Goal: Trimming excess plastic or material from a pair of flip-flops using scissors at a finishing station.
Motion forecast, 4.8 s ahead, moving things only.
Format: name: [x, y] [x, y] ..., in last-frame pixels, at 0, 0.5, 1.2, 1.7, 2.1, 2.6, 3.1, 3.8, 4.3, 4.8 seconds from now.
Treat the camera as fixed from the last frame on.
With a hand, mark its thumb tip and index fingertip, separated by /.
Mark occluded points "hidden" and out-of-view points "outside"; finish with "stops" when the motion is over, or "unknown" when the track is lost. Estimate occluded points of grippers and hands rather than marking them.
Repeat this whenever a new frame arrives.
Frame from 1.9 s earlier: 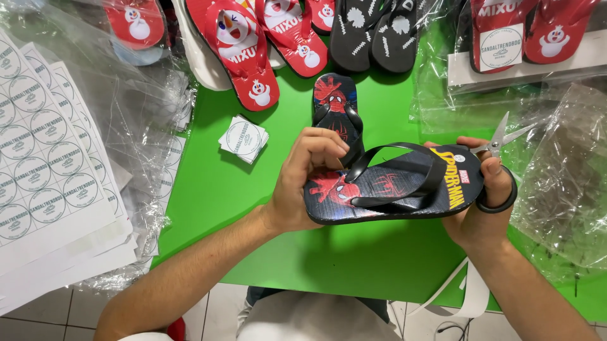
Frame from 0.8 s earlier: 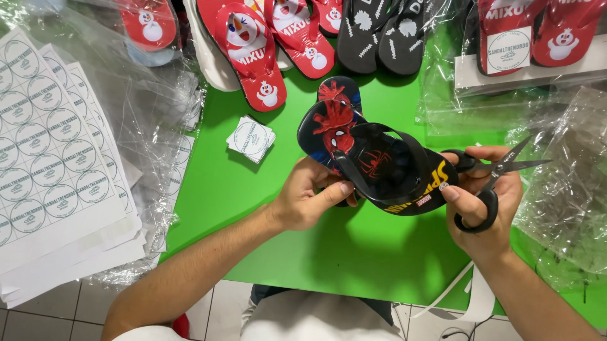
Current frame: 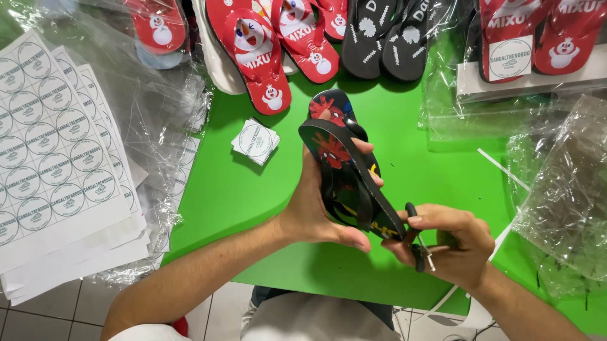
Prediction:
black-handled scissors: [419, 244] [415, 224] [407, 220] [406, 219] [404, 221] [407, 223] [405, 223] [405, 221] [409, 220] [404, 221]
left hand: [364, 248]/[345, 138] [355, 190]/[352, 158] [352, 196]/[345, 162] [356, 204]/[345, 167] [347, 194]/[342, 163] stops
right hand: [391, 248]/[416, 221] [388, 240]/[404, 208] [382, 241]/[413, 209] [383, 235]/[414, 209] [379, 236]/[413, 215] [385, 239]/[414, 217] [379, 240]/[412, 218] [384, 235]/[415, 218] [383, 237]/[416, 218] [378, 237]/[412, 220]

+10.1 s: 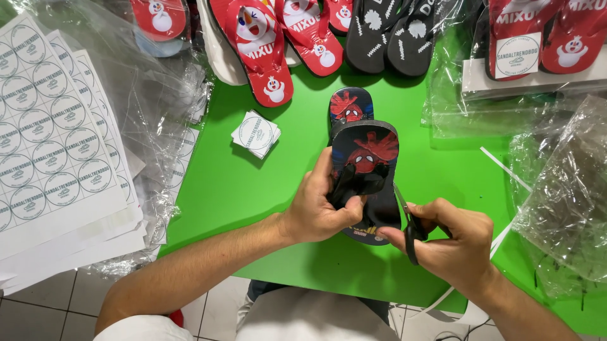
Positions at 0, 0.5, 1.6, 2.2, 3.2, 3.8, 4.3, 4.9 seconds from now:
black Spider-Man flip-flop: [367, 183] [366, 182] [364, 191] [359, 213] [361, 207] [341, 222] [331, 224] [333, 224]
black-handled scissors: [411, 218] [415, 217] [417, 234] [411, 219] [411, 215] [408, 219] [402, 226] [403, 226]
left hand: [357, 198]/[358, 165] [358, 196]/[357, 164] [358, 187]/[365, 151] [353, 196]/[381, 159] [357, 190]/[376, 154] [353, 197]/[366, 197] [348, 201]/[367, 204] [346, 200]/[373, 199]
right hand: [381, 239]/[415, 218] [388, 236]/[420, 215] [392, 262]/[414, 219] [395, 221]/[419, 216] [403, 214]/[417, 206] [408, 226]/[413, 211] [408, 228]/[408, 216] [404, 229]/[409, 217]

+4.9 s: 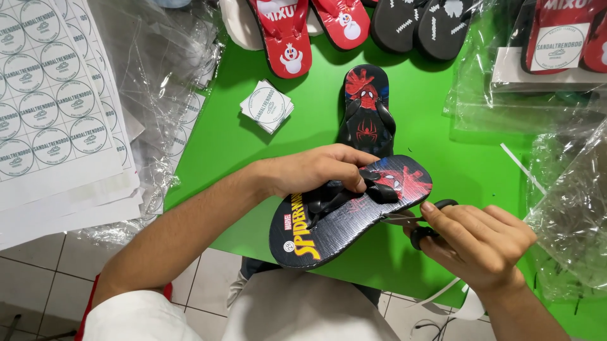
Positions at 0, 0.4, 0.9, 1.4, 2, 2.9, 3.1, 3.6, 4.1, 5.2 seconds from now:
black Spider-Man flip-flop: [346, 210] [344, 212] [344, 213] [344, 212] [345, 212] [347, 213] [347, 213] [355, 203] [379, 181] [392, 181]
black-handled scissors: [418, 220] [416, 220] [415, 222] [416, 224] [416, 224] [417, 223] [418, 224] [427, 225] [432, 204] [433, 203]
left hand: [364, 187]/[391, 188] [364, 187]/[388, 191] [360, 187]/[385, 194] [362, 186]/[390, 190] [363, 187]/[390, 191] [364, 183]/[387, 190] [363, 185]/[390, 191] [367, 178]/[400, 168] [376, 166]/[388, 123] [381, 184]/[388, 130]
right hand: [420, 223]/[426, 211] [422, 223]/[423, 212] [426, 220]/[422, 214] [417, 227]/[422, 216] [424, 223]/[422, 218] [415, 228]/[424, 213] [411, 225]/[423, 214] [413, 217]/[437, 213] [421, 199]/[444, 194] [435, 204]/[447, 198]

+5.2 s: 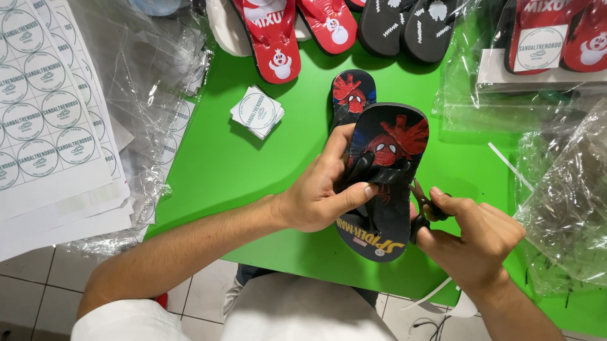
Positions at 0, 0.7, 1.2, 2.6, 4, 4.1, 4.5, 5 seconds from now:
black Spider-Man flip-flop: [381, 184] [380, 190] [381, 189] [368, 199] [361, 207] [360, 209] [361, 204] [359, 201]
left hand: [371, 187]/[376, 134] [371, 186]/[380, 137] [372, 191]/[377, 136] [368, 181]/[384, 136] [366, 181]/[386, 159] [367, 183]/[392, 159] [368, 177]/[389, 158] [365, 174]/[386, 154]

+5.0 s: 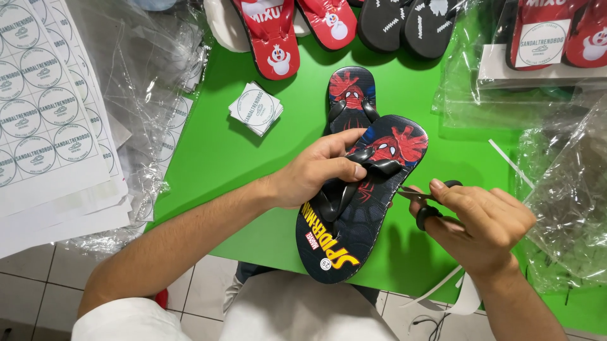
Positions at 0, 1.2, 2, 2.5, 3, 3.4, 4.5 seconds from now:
left hand: [365, 171]/[387, 151] [366, 170]/[383, 129] [366, 167]/[381, 129] [368, 171]/[381, 129] [367, 171]/[383, 137] [365, 170]/[382, 139] [365, 166]/[385, 142]
right hand: [420, 196]/[435, 188] [419, 193]/[434, 185] [419, 193]/[433, 189] [415, 196]/[433, 188] [419, 194]/[430, 190] [410, 196]/[424, 194] [407, 198]/[432, 192]

